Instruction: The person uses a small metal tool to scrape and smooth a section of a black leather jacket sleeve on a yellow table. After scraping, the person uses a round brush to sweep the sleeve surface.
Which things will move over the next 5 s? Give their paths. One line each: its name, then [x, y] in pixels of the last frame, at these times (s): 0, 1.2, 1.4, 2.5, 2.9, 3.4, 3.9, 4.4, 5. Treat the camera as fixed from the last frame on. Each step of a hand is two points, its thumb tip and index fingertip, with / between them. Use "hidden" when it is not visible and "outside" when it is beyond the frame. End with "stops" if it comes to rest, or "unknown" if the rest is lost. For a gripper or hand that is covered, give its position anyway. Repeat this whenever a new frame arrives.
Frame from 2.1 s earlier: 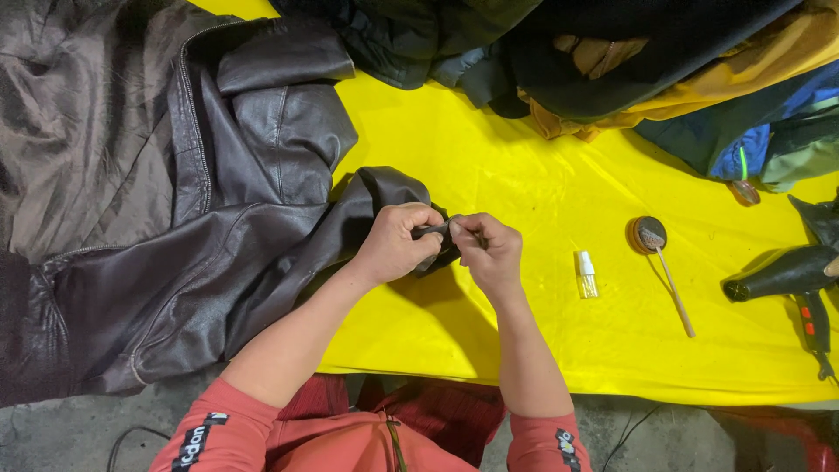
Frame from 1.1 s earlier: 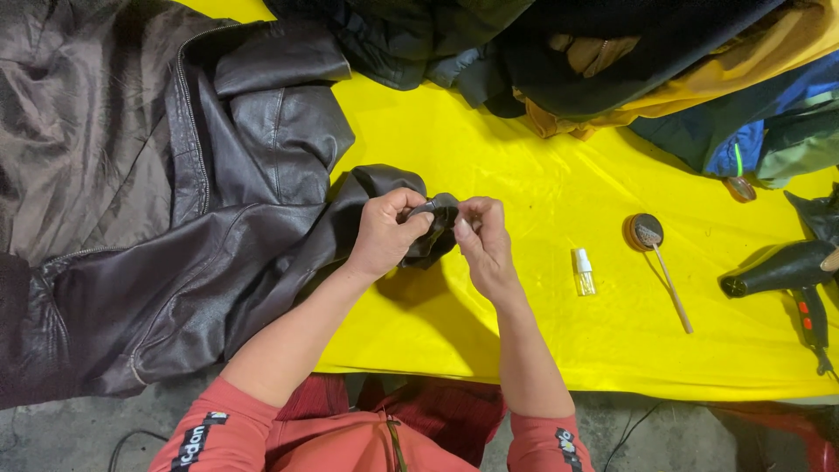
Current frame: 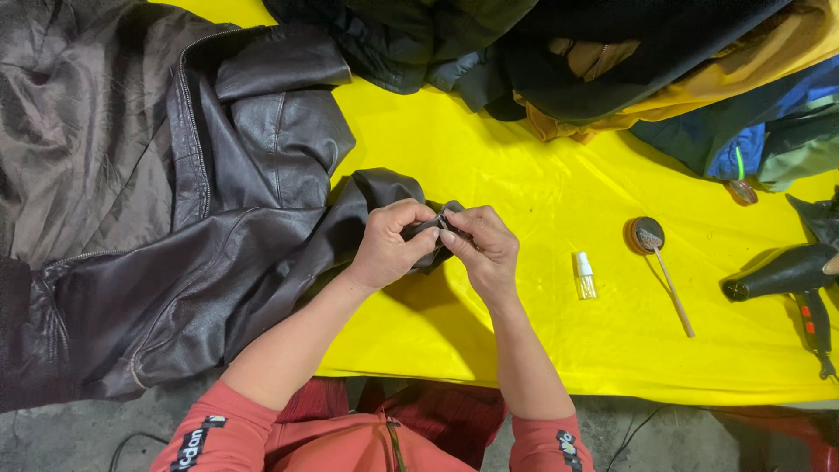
black leather jacket: [184, 212] [184, 214] [185, 213] [127, 225] [92, 213] [105, 217] [105, 218] [108, 215] [113, 207]
small metal thread snips: [455, 228] [486, 229] hidden hidden [393, 230] [378, 238] [387, 232] [393, 228] [399, 228]
left hand: [439, 229]/[441, 226] [439, 234]/[447, 225] [438, 234]/[450, 231] [360, 212]/[357, 208] [338, 213]/[333, 201] [341, 202]/[337, 205] [350, 216]/[342, 205] [333, 196]/[334, 202] [340, 208]/[337, 205]
right hand: [444, 233]/[445, 214] [458, 224]/[455, 229] [458, 226]/[449, 231] [399, 202]/[394, 187] [371, 188]/[370, 175] [361, 209]/[369, 169] [369, 200]/[378, 174] [376, 213]/[378, 179] [385, 208]/[397, 178]

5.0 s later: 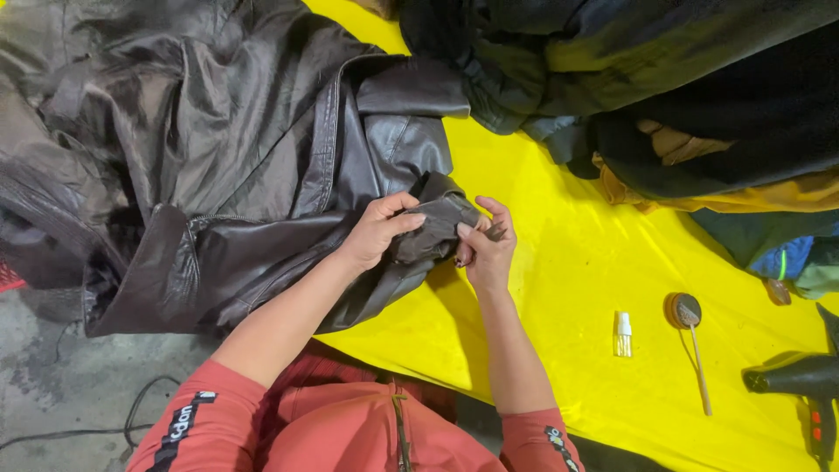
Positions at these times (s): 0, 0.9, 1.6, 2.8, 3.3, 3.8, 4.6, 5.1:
black leather jacket: [233, 173] [224, 174] [230, 167] [246, 167] [241, 154] [248, 122] [217, 114] [233, 166]
small metal thread snips: [469, 249] hidden hidden hidden [617, 308] stops
left hand: [423, 219]/[420, 215] [420, 183]/[426, 180] [444, 115]/[433, 107] [366, 218]/[347, 183] [295, 177]/[285, 181] [252, 54]/[213, 24] [270, 178]/[217, 86] [296, 281]/[312, 223]
right hand: [461, 228]/[479, 204] [444, 252]/[454, 237] [514, 177]/[538, 170] [576, 235]/[617, 217] [548, 269]/[558, 223] [715, 167]/[716, 143] [674, 201]/[669, 184] [695, 211]/[704, 200]

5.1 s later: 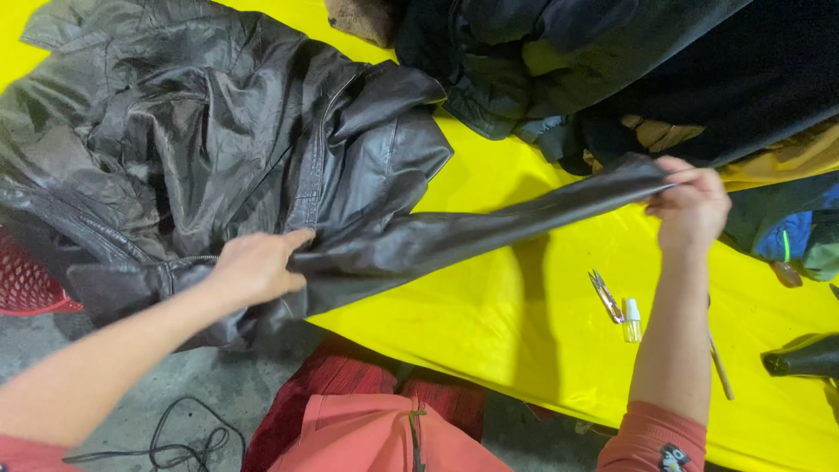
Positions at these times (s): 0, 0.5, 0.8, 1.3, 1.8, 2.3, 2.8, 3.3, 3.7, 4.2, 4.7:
black leather jacket: [243, 177] [228, 82] [248, 147] [256, 153] [237, 157] [243, 164] stops
round brush with wooden handle: [717, 357] [717, 357] [717, 357] [717, 357] [717, 357] [717, 357] [717, 357] [717, 357] [714, 339] [589, 253] [415, 228]
left hand: [300, 281]/[314, 230] [220, 16]/outside [263, 235]/[275, 207] [406, 197]/[411, 181] [353, 239]/[354, 169] [357, 244]/[346, 184] [361, 242]/[360, 189] [368, 243]/[361, 189] [360, 243]/[354, 186] [365, 243]/[348, 184] [370, 246]/[351, 181]
right hand: [665, 195]/[671, 183] [671, 145]/[684, 140] [582, 245]/[573, 236] [491, 204]/[520, 190] [501, 204]/[545, 188] [453, 202]/[463, 173] [425, 218]/[430, 186] [589, 231]/[604, 209] [703, 332]/[707, 297] [573, 237]/[574, 202] [384, 215]/[368, 210]

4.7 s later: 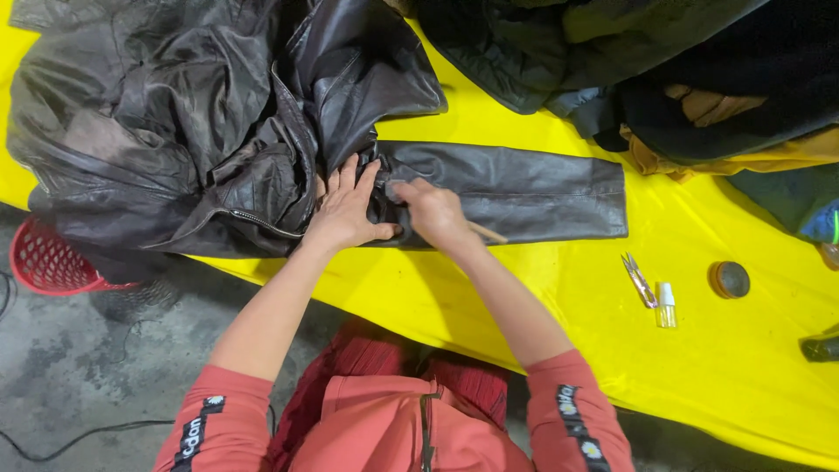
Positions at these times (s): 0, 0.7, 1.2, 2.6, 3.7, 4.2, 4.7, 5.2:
round brush with wooden handle: [446, 214] [472, 226] [496, 230] [507, 260] [489, 241] [512, 234] [522, 264] [482, 243]
left hand: [397, 231]/[376, 162] [400, 234]/[379, 164] [399, 234]/[378, 164] [400, 227]/[379, 159] [391, 192]/[380, 159] [410, 221]/[398, 160] [407, 243]/[403, 181] [407, 244]/[400, 178]
right hand: [410, 198]/[393, 192] [431, 204]/[422, 194] [466, 213]/[461, 204] [471, 236]/[463, 228] [452, 219]/[443, 208] [487, 202]/[474, 191] [484, 236]/[475, 227] [446, 228]/[435, 216]

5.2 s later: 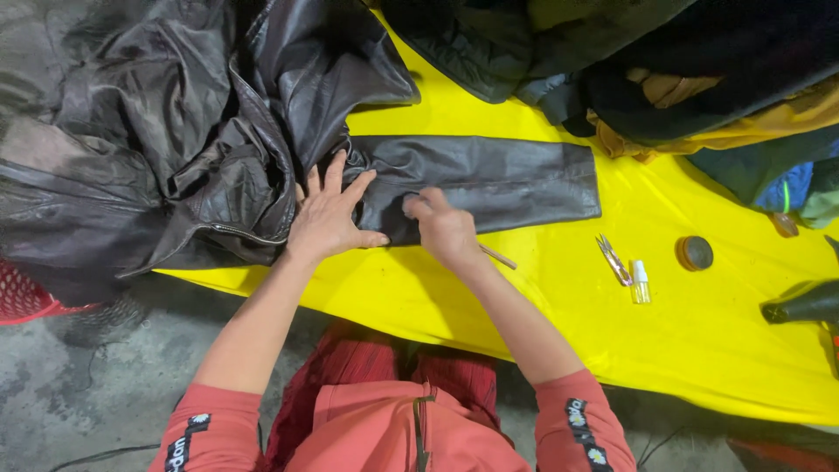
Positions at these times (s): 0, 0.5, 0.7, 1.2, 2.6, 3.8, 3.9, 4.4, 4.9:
round brush with wooden handle: [460, 235] [450, 194] [474, 171] [500, 191] [454, 195] [460, 213] [453, 212] [426, 219] [429, 252]
left hand: [384, 241]/[372, 174] [383, 243]/[367, 179] [383, 244]/[368, 178] [382, 244]/[366, 178] [381, 242]/[363, 173] [384, 243]/[365, 172] [393, 237]/[365, 171] [360, 200]/[360, 171] [369, 202]/[361, 185]
right hand: [423, 221]/[411, 210] [417, 172]/[404, 163] [458, 148]/[450, 136] [482, 162]/[476, 155] [414, 167]/[412, 163] [420, 191]/[417, 188] [416, 189]/[407, 182] [393, 202]/[380, 187] [382, 243]/[367, 238]

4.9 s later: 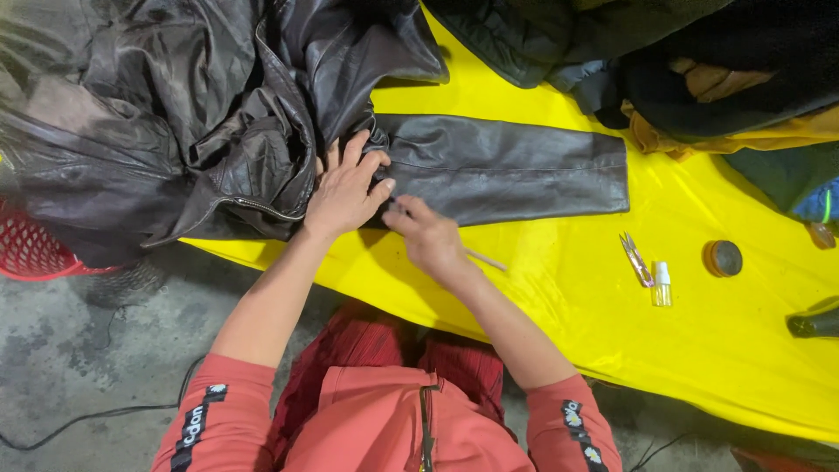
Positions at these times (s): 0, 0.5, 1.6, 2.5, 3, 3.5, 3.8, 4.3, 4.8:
round brush with wooden handle: [447, 239] [521, 195] [534, 165] [516, 208] [481, 222] [449, 209] [454, 216] [491, 245] [490, 233]
left hand: [389, 184]/[383, 166] [395, 191]/[387, 154] [520, 323]/[512, 313] [400, 230]/[380, 153] [373, 213]/[382, 148] [371, 173]/[371, 127] [371, 170]/[377, 133] [376, 200]/[388, 169] [388, 213]/[387, 165]
right hand: [400, 226]/[385, 221] [510, 186]/[507, 168] [569, 129]/[584, 113] [489, 177]/[480, 165] [443, 197]/[432, 184] [408, 184]/[397, 175] [408, 196]/[397, 191] [451, 219]/[439, 212] [452, 205]/[443, 195]

